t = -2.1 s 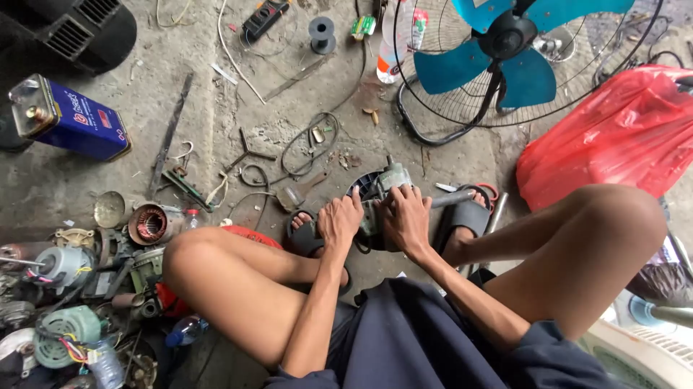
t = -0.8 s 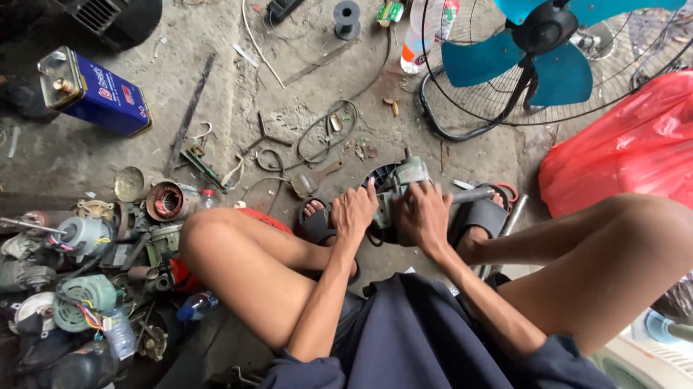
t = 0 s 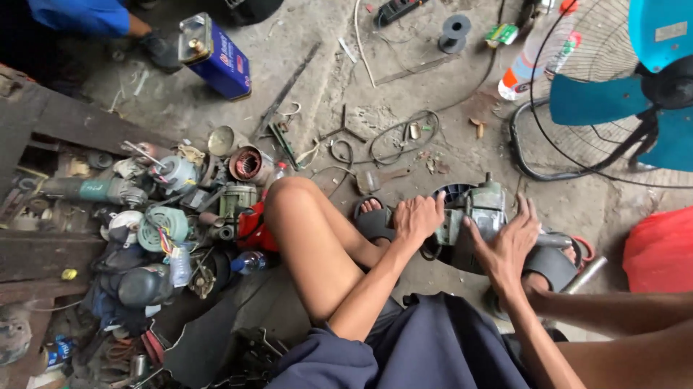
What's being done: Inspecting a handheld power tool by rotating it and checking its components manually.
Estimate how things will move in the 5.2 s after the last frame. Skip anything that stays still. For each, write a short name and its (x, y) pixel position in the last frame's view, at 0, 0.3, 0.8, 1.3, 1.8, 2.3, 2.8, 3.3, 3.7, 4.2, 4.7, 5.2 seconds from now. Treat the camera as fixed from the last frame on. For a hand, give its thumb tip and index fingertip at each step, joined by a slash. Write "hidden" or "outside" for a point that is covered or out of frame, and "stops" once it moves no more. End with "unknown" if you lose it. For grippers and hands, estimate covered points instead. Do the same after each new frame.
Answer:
right hand: (464, 221)/(519, 194) (465, 214)/(519, 187) (468, 218)/(510, 198) (460, 238)/(503, 212) (470, 220)/(515, 197) (466, 220)/(511, 195) (464, 236)/(512, 206) (469, 212)/(519, 187) (466, 214)/(512, 190) (460, 229)/(506, 203) (464, 232)/(512, 211) (465, 217)/(511, 193)

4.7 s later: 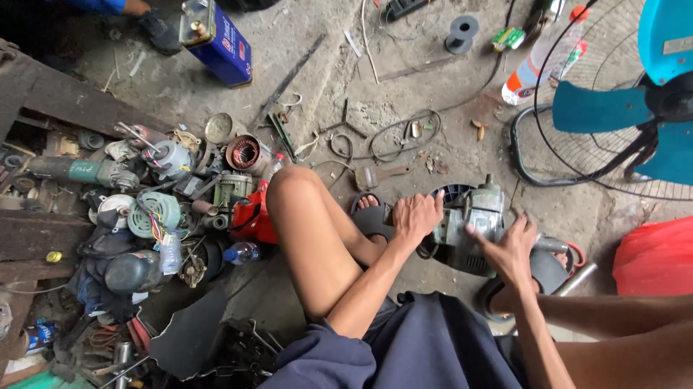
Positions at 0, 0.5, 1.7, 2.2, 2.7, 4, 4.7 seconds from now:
right hand: (466, 232)/(514, 214) (468, 217)/(514, 195) (463, 227)/(505, 202) (469, 230)/(511, 209) (467, 223)/(512, 209) (468, 218)/(523, 196) (468, 214)/(517, 189)

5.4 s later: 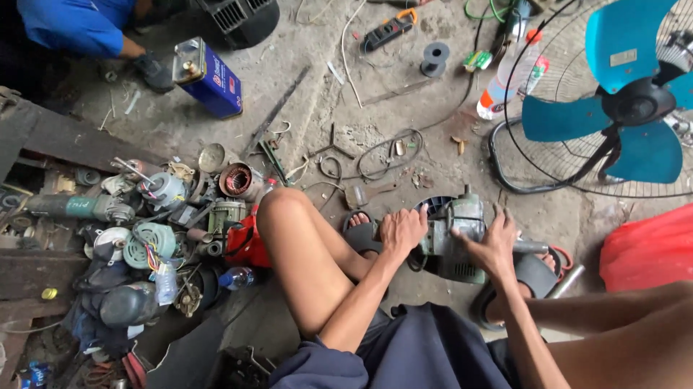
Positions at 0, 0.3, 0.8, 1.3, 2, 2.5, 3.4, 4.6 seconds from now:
right hand: (452, 232)/(494, 206) (454, 247)/(493, 215) (450, 231)/(489, 204) (445, 248)/(486, 215) (449, 252)/(488, 220) (455, 233)/(495, 205) (448, 247)/(489, 217) (458, 228)/(500, 205)

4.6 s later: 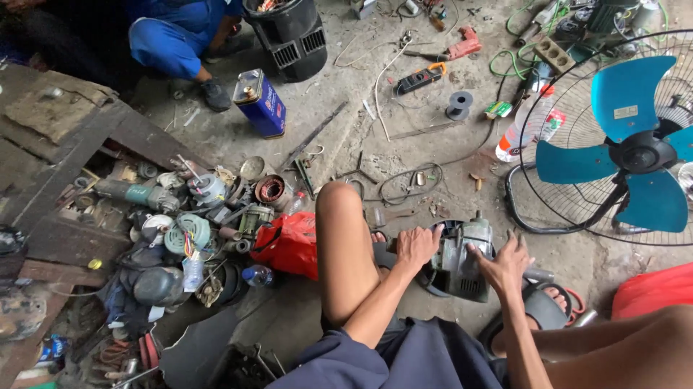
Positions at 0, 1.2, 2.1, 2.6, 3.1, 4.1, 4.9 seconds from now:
grey-green electric drill with side handle: (473, 256) (472, 260) (467, 237) (473, 253) (473, 260) stops
left hand: (439, 228)/(424, 242) (445, 227)/(432, 237) (434, 216)/(419, 216) (441, 233)/(425, 228) (441, 232)/(425, 233) (441, 231)/(429, 245) (439, 232)/(428, 252)
right hand: (468, 246)/(509, 230) (464, 249)/(492, 237) (458, 235)/(488, 216) (464, 251)/(497, 235) (464, 254)/(497, 240) (464, 252)/(513, 240) (469, 263)/(516, 248)

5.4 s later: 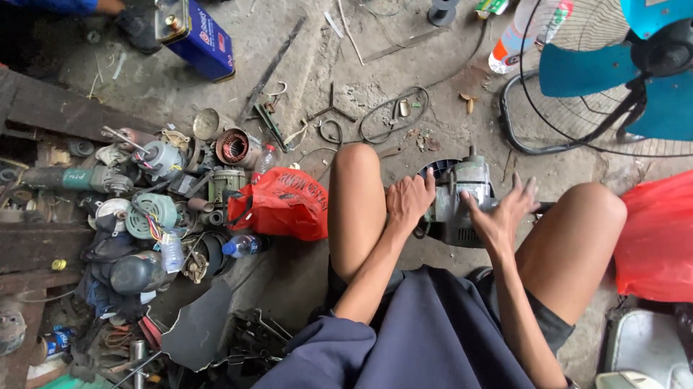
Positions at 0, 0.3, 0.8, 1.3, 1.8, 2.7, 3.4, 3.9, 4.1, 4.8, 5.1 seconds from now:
left hand: (430, 172)/(419, 192) (429, 173)/(419, 193) (432, 171)/(422, 191) (429, 174)/(418, 192) (431, 175)/(421, 196) (433, 174)/(422, 195) (429, 176)/(421, 198) (430, 176)/(421, 194) (445, 176)/(426, 204) (466, 216)/(435, 193) (469, 215)/(437, 192)
right hand: (463, 192)/(515, 170) (460, 211)/(512, 186) (466, 198)/(515, 177) (464, 204)/(510, 189) (462, 218)/(510, 201) (474, 201)/(525, 190) (469, 213)/(518, 200) (468, 198)/(514, 178) (470, 220)/(515, 199) (475, 216)/(509, 197) (478, 210)/(515, 197)

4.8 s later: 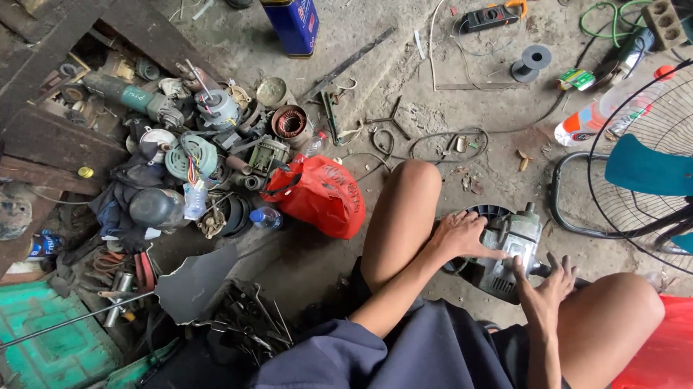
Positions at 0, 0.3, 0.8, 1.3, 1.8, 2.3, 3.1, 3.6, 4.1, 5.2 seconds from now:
left hand: (504, 259)/(475, 229) (508, 260)/(478, 228) (506, 225)/(479, 233) (495, 221)/(469, 241) (493, 218)/(469, 238) (495, 212)/(473, 232) (495, 210)/(474, 232) (494, 210)/(472, 232) (501, 226)/(472, 229) (489, 215)/(468, 232)
right hand: (513, 262)/(551, 255) (516, 257)/(556, 258) (512, 264)/(560, 256) (513, 258)/(561, 256) (513, 254)/(557, 254) (508, 261)/(560, 259) (518, 241)/(571, 237) (507, 259)/(558, 252) (510, 244)/(560, 242) (507, 247)/(555, 241)

